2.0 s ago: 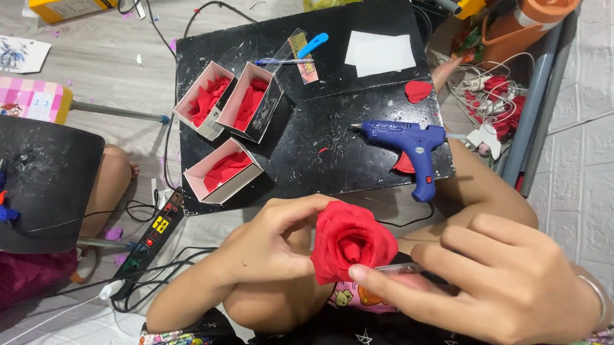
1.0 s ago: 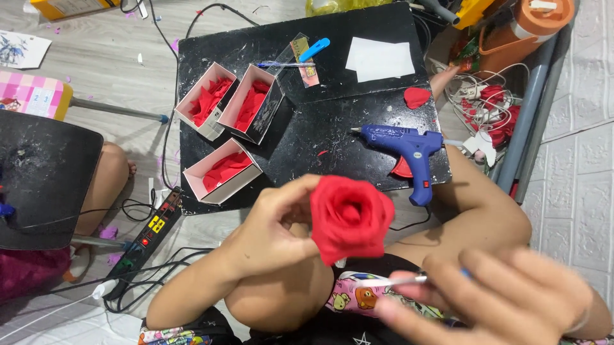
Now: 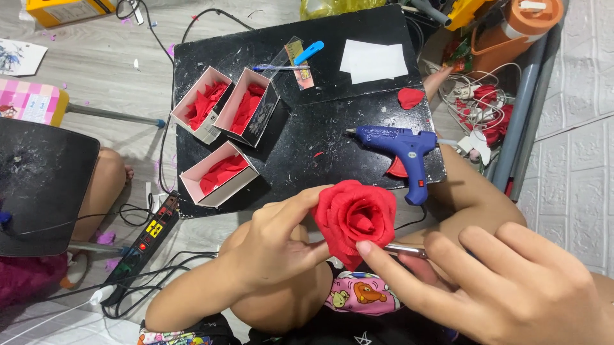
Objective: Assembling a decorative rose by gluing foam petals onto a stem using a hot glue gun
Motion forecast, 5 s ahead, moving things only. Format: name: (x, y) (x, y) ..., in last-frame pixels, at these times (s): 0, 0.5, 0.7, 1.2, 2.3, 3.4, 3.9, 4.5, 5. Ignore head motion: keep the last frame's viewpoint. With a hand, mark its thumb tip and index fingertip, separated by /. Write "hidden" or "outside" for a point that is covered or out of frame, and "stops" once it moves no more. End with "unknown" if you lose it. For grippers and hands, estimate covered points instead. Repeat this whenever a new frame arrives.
red foam rose on green stem: (356, 220) (353, 214) (351, 216) (344, 227) (366, 262) (371, 258) (372, 257) (367, 246) (374, 260)
small blue-handled scissors: (424, 253) (421, 242) (436, 245) (441, 282) (461, 300) (453, 305) (465, 296) (475, 329) (480, 313)
left hand: (344, 242)/(338, 189) (341, 238)/(341, 189) (340, 240)/(336, 196) (336, 248)/(329, 196) (348, 277)/(348, 223) (354, 280)/(359, 229) (353, 280)/(352, 236) (351, 269)/(342, 227) (347, 269)/(343, 232)
right hand: (412, 247)/(368, 235) (425, 226)/(362, 211) (411, 228)/(359, 218) (434, 292)/(410, 277) (439, 302)/(389, 291) (436, 308)/(395, 309) (431, 287)/(384, 289) (455, 337)/(432, 330) (452, 334)/(398, 296)

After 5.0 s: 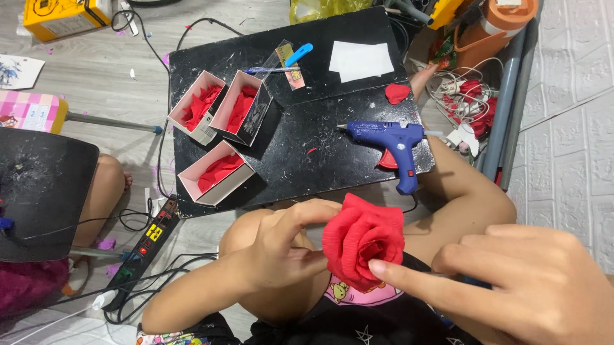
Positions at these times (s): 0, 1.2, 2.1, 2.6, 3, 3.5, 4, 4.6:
red foam rose on green stem: (364, 241) (348, 222) (351, 224) (348, 224) (360, 240) (347, 216) (353, 225) (371, 219)
small blue-handled scissors: (459, 279) (463, 280) (434, 266) (450, 267) (463, 278) (425, 270) (452, 256) (474, 250)
left hand: (340, 253)/(334, 216) (342, 243)/(332, 198) (342, 244)/(332, 204) (343, 248)/(327, 208) (338, 255)/(348, 214) (345, 247)/(330, 195) (344, 252)/(341, 198) (357, 247)/(359, 195)
right hand: (435, 302)/(385, 269) (432, 294)/(395, 275) (420, 269)/(373, 259) (411, 247)/(375, 252) (474, 307)/(412, 278) (407, 283)/(386, 270) (433, 270)/(401, 259) (427, 240)/(380, 243)

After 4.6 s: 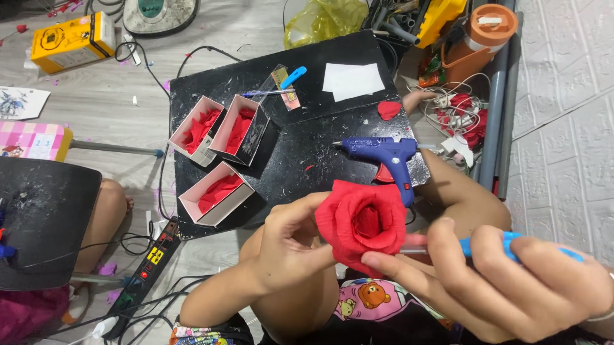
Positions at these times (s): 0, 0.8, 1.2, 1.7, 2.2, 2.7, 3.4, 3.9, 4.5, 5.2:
red foam rose on green stem: (363, 224) (351, 225) (354, 224) (360, 226) (352, 226) (357, 232) (359, 241) (370, 241) (380, 243) (381, 238)
small blue-handled scissors: (456, 248) (430, 271) (426, 258) (452, 250) (430, 286) (433, 262) (470, 280) (429, 291) (423, 275) (464, 267)
left hand: (351, 252)/(350, 201) (350, 253)/(318, 208) (352, 245)/(330, 194) (347, 247)/(352, 198) (355, 247)/(331, 203) (355, 251)/(327, 211) (345, 244)/(332, 201) (357, 247)/(336, 218) (356, 248)/(335, 215) (367, 262)/(372, 211)
right hand: (414, 241)/(370, 245) (415, 291)/(379, 269) (409, 278)/(365, 257) (414, 232)/(367, 247) (422, 296)/(410, 263) (418, 277)/(371, 259) (438, 273)/(383, 273) (422, 295)/(408, 261) (432, 286)/(406, 258) (446, 290)/(397, 253)

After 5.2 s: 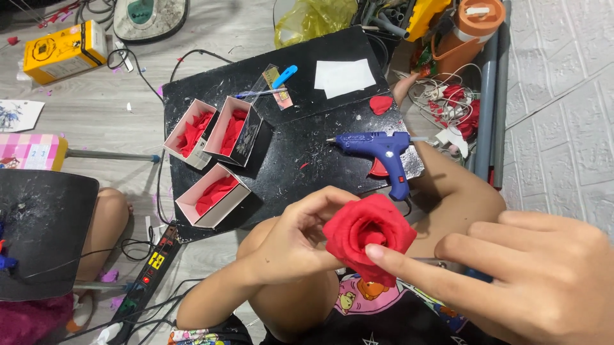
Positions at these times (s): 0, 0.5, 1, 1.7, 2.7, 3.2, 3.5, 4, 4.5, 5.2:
red foam rose on green stem: (369, 238) (371, 232) (359, 211) (360, 222) (361, 217) (364, 223) (362, 222) (339, 216) (335, 213) (353, 215)
small blue-handled scissors: (449, 265) (442, 250) (477, 297) (451, 261) (440, 251) (443, 253) (458, 254) (421, 264) (427, 252) (424, 254)
left hand: (356, 263)/(360, 211) (356, 259)/(363, 211) (347, 239)/(351, 192) (350, 256)/(353, 201) (351, 249)/(349, 195) (352, 253)/(353, 207) (348, 252)/(347, 205) (346, 242)/(313, 193) (347, 249)/(312, 190) (343, 247)/(322, 209)
right hand: (433, 289)/(382, 255) (442, 274)/(379, 236) (425, 305)/(392, 291) (448, 284)/(390, 258) (432, 263)/(373, 247) (433, 262)/(373, 249) (427, 244)/(378, 248) (416, 277)/(367, 254) (434, 281)/(380, 250) (396, 253)/(340, 261)

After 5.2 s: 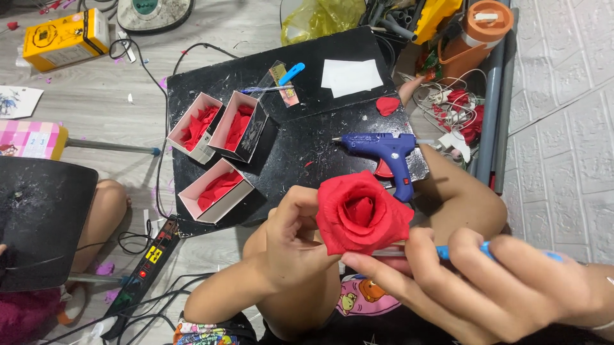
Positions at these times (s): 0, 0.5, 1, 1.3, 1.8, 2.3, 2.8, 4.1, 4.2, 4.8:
red foam rose on green stem: (363, 214) (368, 217) (364, 210) (355, 213) (362, 211) (352, 208) (341, 207) (338, 199) (338, 199) (336, 191)
small blue-handled scissors: (436, 252) (452, 260) (445, 266) (420, 264) (390, 261) (369, 259) (367, 268) (396, 242) (386, 237) (385, 236)
left hand: (351, 245)/(332, 207) (356, 246)/(334, 210) (358, 245)/(349, 185) (347, 247)/(347, 191) (350, 227)/(358, 182) (343, 225)/(347, 209) (337, 224)/(338, 213) (325, 222)/(333, 202) (326, 223)/(332, 202) (328, 222)/(328, 207)
right hand: (407, 252)/(352, 257) (452, 247)/(370, 263) (428, 260)/(411, 260) (371, 246)/(384, 222) (350, 243)/(360, 230) (349, 245)/(358, 244) (346, 251)/(351, 251) (369, 237)/(365, 227) (369, 230)/(376, 232) (360, 221)/(387, 236)

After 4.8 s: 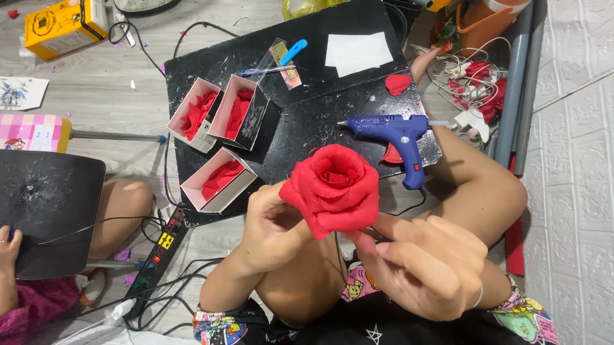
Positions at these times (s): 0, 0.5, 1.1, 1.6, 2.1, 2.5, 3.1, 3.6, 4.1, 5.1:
red foam rose on green stem: (332, 191) (310, 197) (337, 232) (347, 281) (358, 303) (364, 324) outside outside outside (254, 269)
small blue-handled scissors: (386, 241) (410, 257) (323, 169) (322, 182) stops
left hand: (325, 224)/(323, 209) (322, 220)/(324, 178) (333, 264)/(325, 214) (345, 323)/(341, 268) (363, 312)/(354, 278) (366, 323)/(357, 305) outside (362, 344)/outside outside/(296, 327) (263, 289)/(300, 284)
right hand: (357, 226)/(386, 245) (379, 256)/(408, 232) (321, 165)/(316, 158) (357, 277)/(352, 259) (366, 269)/(348, 251) (347, 261)/(333, 239) (330, 279)/(305, 258) (324, 239)/(309, 235) (374, 230)/(380, 229) (359, 334)/(351, 328)

